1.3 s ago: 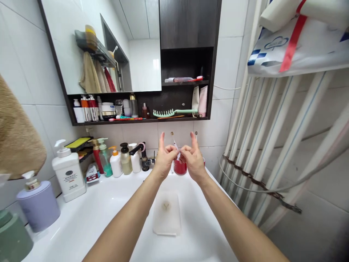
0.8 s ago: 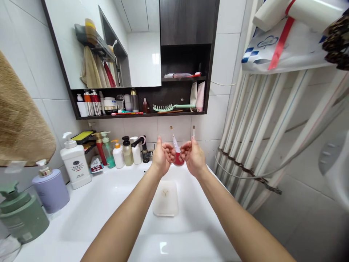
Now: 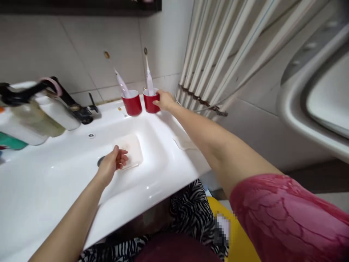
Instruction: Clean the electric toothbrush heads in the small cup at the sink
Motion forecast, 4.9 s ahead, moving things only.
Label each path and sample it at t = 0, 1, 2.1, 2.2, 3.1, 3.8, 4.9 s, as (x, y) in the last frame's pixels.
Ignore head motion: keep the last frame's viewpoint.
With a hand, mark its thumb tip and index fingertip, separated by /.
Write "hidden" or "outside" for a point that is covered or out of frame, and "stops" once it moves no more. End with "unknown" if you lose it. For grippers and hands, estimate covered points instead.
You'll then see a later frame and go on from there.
red cup with gold ornament (first): (152, 102) (129, 155) (101, 146) stops
Hello Kitty electric toothbrush handle: (150, 85) (119, 132) (111, 172) (114, 170) (120, 170) (111, 167) (117, 160)
white toothbrush head (first): (147, 59) (105, 100) (110, 110) (112, 110) (113, 108) (117, 110) (97, 114)
white toothbrush head (second): (122, 111) (122, 111) (122, 111) (122, 111) (122, 111) (122, 111) (128, 107)
left hand: (118, 146)/(126, 153) (126, 134)/(123, 132) (103, 145)/(125, 150) (105, 145)/(126, 151) (112, 145)/(129, 156) (98, 143)/(117, 148) (106, 144)/(125, 149)
right hand: (153, 100)/(156, 94) (127, 156)/(126, 144) (107, 122)/(105, 125) (110, 121)/(109, 125) (115, 119)/(113, 122) (121, 116)/(122, 116) (117, 111)/(120, 117)

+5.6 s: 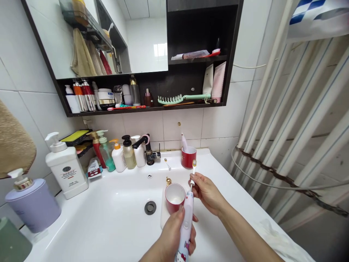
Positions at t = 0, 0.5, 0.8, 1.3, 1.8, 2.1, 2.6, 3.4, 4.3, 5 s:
Hello Kitty electric toothbrush handle: (186, 227) (184, 228) (184, 228) (182, 226) (182, 226) (181, 227) (185, 225) (187, 226) (186, 225) (177, 180)
white toothbrush head (second): (194, 170) (192, 169) (190, 169) (187, 171) (186, 169) (186, 168) (192, 163) (193, 164) (192, 163) (181, 147)
left hand: (181, 204)/(196, 218) (179, 203)/(194, 218) (179, 203)/(192, 218) (180, 203)/(189, 214) (180, 203)/(187, 216) (178, 201)/(188, 213) (182, 206)/(193, 223) (183, 205)/(193, 222) (177, 202)/(192, 221) (178, 210)/(177, 200)
right hand: (191, 174)/(193, 183) (190, 174)/(189, 183) (188, 175)/(188, 183) (184, 179)/(185, 189) (182, 179)/(185, 189) (184, 178)/(183, 189) (190, 174)/(187, 184) (191, 174)/(186, 184) (192, 174)/(186, 183) (177, 170)/(176, 168)

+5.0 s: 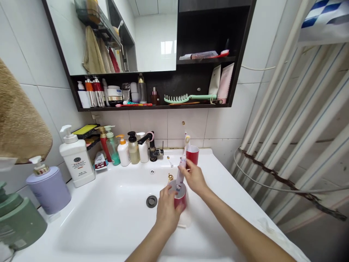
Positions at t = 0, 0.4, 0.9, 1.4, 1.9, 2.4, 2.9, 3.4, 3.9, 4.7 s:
red cup with gold ornament (first): (179, 196) (187, 200) (216, 168) (209, 158) stops
red cup with gold ornament (second): (192, 155) (192, 155) (192, 155) (194, 152) (193, 188) (185, 196) (181, 197) (179, 189) stops
Hello Kitty electric toothbrush handle: (181, 175) (183, 178) (216, 150) (210, 144) stops
pink and blue electric toothbrush handle: (187, 141) (187, 141) (187, 141) (189, 139) (187, 170) (188, 171) (201, 182) (196, 196) (190, 210) (191, 213)
white toothbrush head (second): (186, 145) (183, 153) (217, 130) (211, 127) stops
white toothbrush head (third): (184, 127) (184, 127) (184, 127) (186, 125) (183, 146) (200, 137) (219, 142) (199, 150) (196, 160) (199, 161)
left hand: (179, 204)/(179, 195) (183, 198)/(187, 196) (216, 165)/(217, 165) (203, 155)/(204, 151) (195, 190)/(195, 188) (186, 205)/(190, 201) (181, 204)/(186, 200) (185, 188)/(189, 189) (186, 189)/(195, 201) (189, 190)/(196, 204)
right hand: (180, 166)/(180, 164) (182, 173)/(179, 173) (215, 145)/(212, 148) (210, 140)/(207, 142) (185, 162)/(184, 157) (192, 157)/(190, 152) (211, 161)/(205, 158) (200, 169)/(194, 167) (196, 170)/(190, 173) (197, 170)/(194, 173)

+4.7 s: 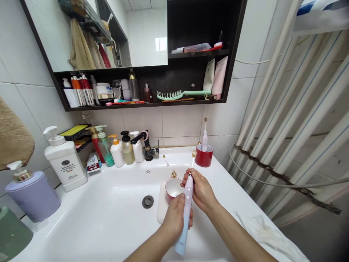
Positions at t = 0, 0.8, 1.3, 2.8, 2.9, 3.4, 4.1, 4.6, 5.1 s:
pink and blue electric toothbrush handle: (185, 215) (174, 200) (174, 197) (173, 196) (173, 197) (186, 211) (185, 210) (183, 211) (183, 212)
white toothbrush head (first): (166, 159) (166, 159) (166, 159) (164, 157) (166, 155) (196, 162) (191, 161) (191, 159) (190, 157)
white toothbrush head (third): (193, 159) (170, 159) stops
left hand: (182, 191)/(190, 205) (170, 182)/(180, 194) (169, 181)/(179, 191) (169, 180)/(179, 191) (169, 180)/(179, 192) (185, 194)/(190, 206) (181, 192)/(188, 204) (182, 191)/(188, 203) (180, 190)/(188, 202)
right hand: (191, 169)/(188, 173) (172, 159)/(173, 161) (169, 160)/(171, 160) (164, 162)/(164, 160) (166, 159)/(167, 160) (193, 163)/(196, 168) (188, 165)/(190, 170) (187, 167)/(186, 174) (187, 165)/(186, 173)

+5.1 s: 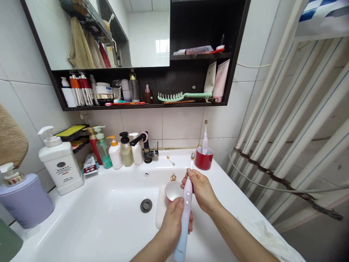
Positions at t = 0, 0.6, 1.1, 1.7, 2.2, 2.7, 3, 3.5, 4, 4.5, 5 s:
red cup with gold ornament (first): (203, 158) (203, 158) (203, 158) (203, 158) (203, 158) (203, 158) (203, 158) (204, 160) (188, 198) (173, 203) (172, 196)
red cup with gold ornament (second): (174, 194) (178, 202) (184, 168) (188, 157) stops
Hello Kitty electric toothbrush handle: (204, 144) (204, 144) (204, 144) (204, 144) (204, 144) (204, 144) (204, 144) (205, 145) (189, 174) (161, 183) (175, 227)
pink and blue electric toothbrush handle: (184, 219) (182, 179) (186, 151) (186, 141) stops
white toothbrush head (first): (192, 161) (189, 144) (187, 129) (186, 125) (182, 125) stops
white toothbrush head (second): (206, 127) (206, 127) (206, 127) (206, 127) (206, 127) (206, 127) (206, 127) (206, 126) (188, 146) (142, 145) (181, 166)
left hand: (181, 195)/(189, 208) (175, 207)/(177, 197) (185, 169)/(187, 166) (188, 157)/(188, 151) (189, 147)/(174, 129) (174, 142)/(192, 159) (169, 151)/(187, 180) (166, 192)/(172, 209) (182, 179)/(179, 173) (160, 172)/(159, 169) (185, 205)/(180, 195)
right hand: (189, 169)/(187, 177) (183, 167)/(182, 163) (185, 148)/(182, 148) (187, 141)/(187, 136) (196, 151)/(202, 128) (220, 148)/(204, 158) (200, 156)/(199, 179) (205, 159)/(205, 157) (194, 200)/(192, 194) (178, 209)/(176, 206) (181, 179)/(175, 179)

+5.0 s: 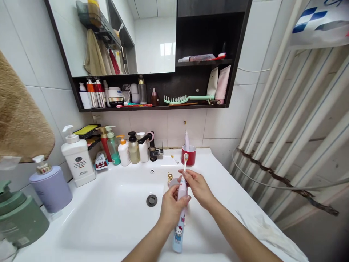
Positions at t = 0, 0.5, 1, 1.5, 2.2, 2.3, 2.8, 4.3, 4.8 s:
white toothbrush head (second): (185, 162) (195, 163) (194, 163) (195, 163) (195, 164) (195, 164) (202, 160) (172, 160) (172, 160)
white toothbrush head (third): (174, 159) (174, 159) (174, 159) (174, 159) (174, 159) (174, 159) (174, 159) (201, 170) (200, 168)
left hand: (190, 195)/(185, 188) (183, 188)/(194, 201) (183, 189)/(193, 202) (183, 189)/(194, 203) (183, 189)/(192, 203) (184, 189)/(192, 204) (181, 187)/(191, 204) (186, 192)/(194, 207) (186, 191)/(195, 206)
right hand: (186, 173)/(180, 173) (192, 170)/(189, 174) (193, 171)/(190, 175) (193, 171)/(191, 175) (193, 170)/(190, 174) (193, 170)/(191, 174) (197, 165)/(194, 168) (198, 172)/(199, 176) (197, 173)/(198, 178)

